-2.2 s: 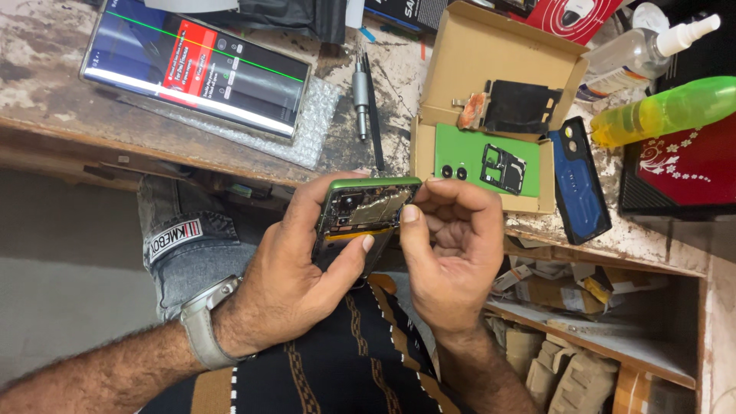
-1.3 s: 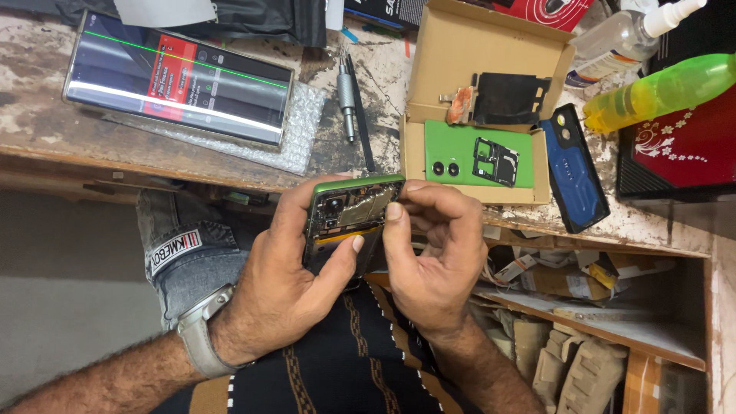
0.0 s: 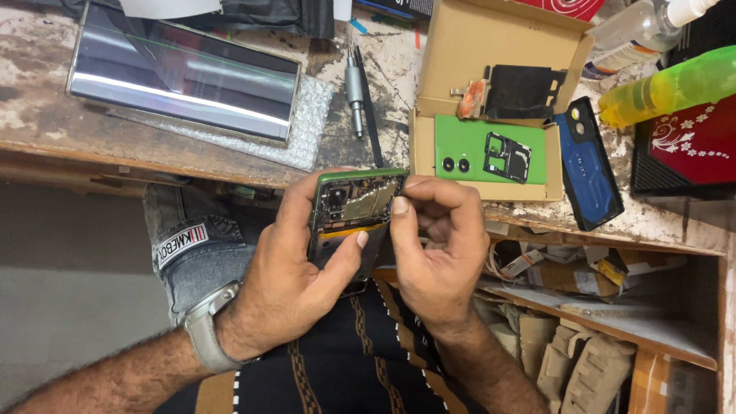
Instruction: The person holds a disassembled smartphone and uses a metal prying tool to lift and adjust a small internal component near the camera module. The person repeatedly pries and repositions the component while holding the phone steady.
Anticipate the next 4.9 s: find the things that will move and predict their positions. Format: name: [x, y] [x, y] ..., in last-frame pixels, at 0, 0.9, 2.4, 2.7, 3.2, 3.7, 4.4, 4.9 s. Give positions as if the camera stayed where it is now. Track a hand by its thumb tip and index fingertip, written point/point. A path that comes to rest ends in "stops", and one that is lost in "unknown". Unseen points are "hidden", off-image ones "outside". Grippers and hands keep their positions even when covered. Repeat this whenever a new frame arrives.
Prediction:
disassembled green-framed smartphone: [355, 222] [351, 222] [353, 220] [353, 219] [352, 220] [351, 217] [324, 228] [331, 226]
left hand: [358, 239]/[338, 171] [355, 239]/[337, 165] [353, 245]/[338, 175] [353, 245]/[339, 173] [353, 245]/[339, 173] [354, 241]/[339, 172] [329, 224]/[314, 144] [329, 230]/[310, 154]
right hand: [400, 206]/[416, 190] [394, 210]/[406, 197] [399, 203]/[414, 173] [398, 200]/[412, 172] [400, 199]/[415, 171] [394, 195]/[408, 168] [381, 213]/[381, 173] [374, 216]/[386, 191]

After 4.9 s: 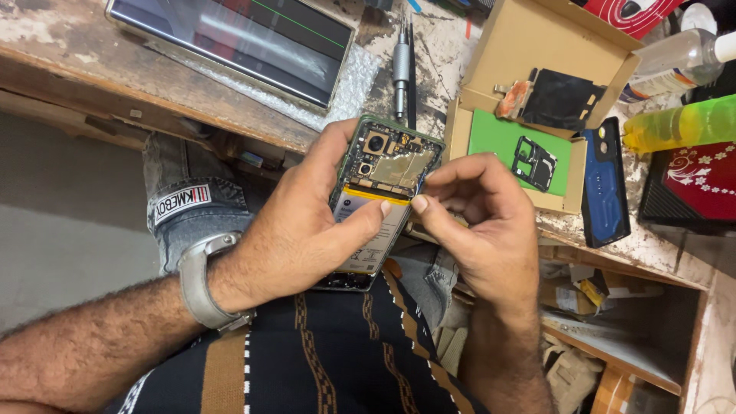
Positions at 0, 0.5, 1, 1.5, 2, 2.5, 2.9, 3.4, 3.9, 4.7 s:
disassembled green-framed smartphone: [377, 205] [381, 204] [368, 212] [369, 222] [368, 221] [372, 217] [380, 215] [395, 211] [398, 207] [392, 212]
left hand: [379, 207]/[371, 127] [384, 211]/[374, 128] [380, 210]/[382, 134] [377, 218]/[380, 142] [376, 222]/[375, 143] [382, 220]/[374, 141] [383, 223]/[379, 146] [394, 230]/[395, 148] [399, 228]/[397, 147] [402, 224]/[392, 147]
right hand: [419, 202]/[436, 178] [420, 197]/[447, 174] [417, 208]/[431, 181] [418, 227]/[422, 194] [432, 218]/[437, 204] [424, 209]/[427, 198] [424, 208]/[434, 197] [432, 212]/[460, 193] [432, 208]/[457, 192] [427, 205]/[441, 192]

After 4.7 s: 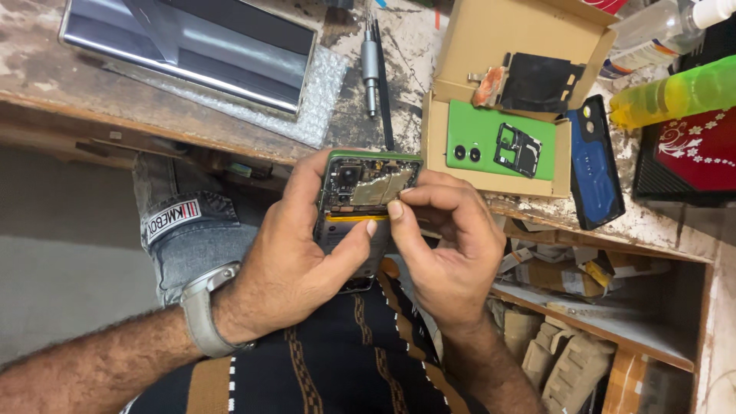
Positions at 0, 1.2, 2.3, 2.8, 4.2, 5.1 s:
disassembled green-framed smartphone: [360, 219] [372, 221] [369, 218] [366, 219] [365, 232] [358, 240]
left hand: [370, 230]/[353, 152] [378, 237]/[363, 172] [374, 240]/[362, 169] [372, 242]/[358, 170] [375, 232]/[361, 173] [373, 214]/[363, 177]
right hand: [397, 207]/[409, 193] [411, 208]/[424, 175] [411, 211]/[422, 178] [408, 211]/[420, 178] [405, 212]/[413, 182] [388, 220]/[392, 181]

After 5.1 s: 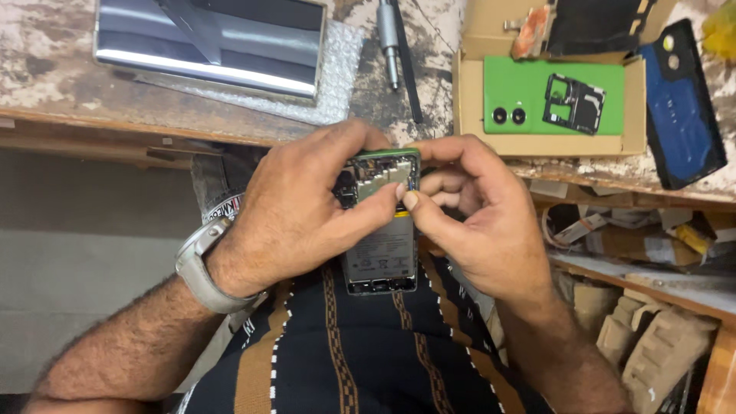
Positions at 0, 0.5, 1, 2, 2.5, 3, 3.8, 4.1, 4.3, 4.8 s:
left hand: [391, 192]/[379, 152] [394, 192]/[371, 162] [395, 194]/[378, 153] [386, 194]/[371, 153] [381, 195]/[366, 154] [380, 198]/[361, 158] [384, 181]/[357, 161] [386, 181]/[357, 158] [388, 181]/[360, 158] [385, 176]/[360, 151]
right hand: [410, 197]/[411, 154] [406, 199]/[407, 153] [413, 192]/[415, 153] [407, 188]/[411, 150] [408, 189]/[409, 150] [407, 191]/[411, 154] [413, 200]/[409, 152] [411, 203]/[408, 159] [410, 193]/[411, 158] [415, 219]/[408, 192]

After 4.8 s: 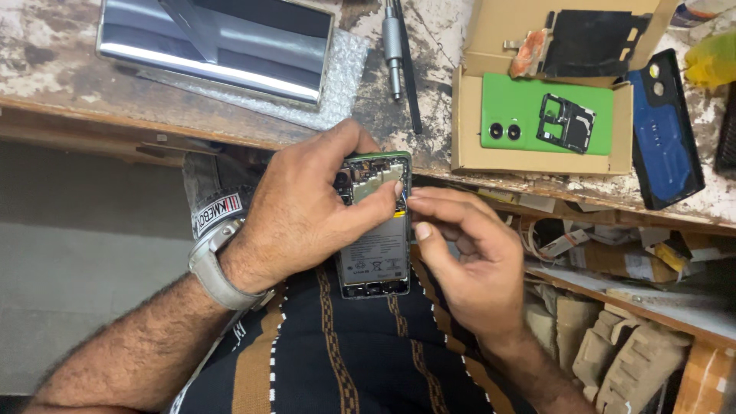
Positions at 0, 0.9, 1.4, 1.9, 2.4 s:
right hand: [421, 229]/[416, 202] [417, 245]/[407, 208] [419, 242]/[410, 206] [408, 248]/[407, 208] [410, 249]/[413, 212]

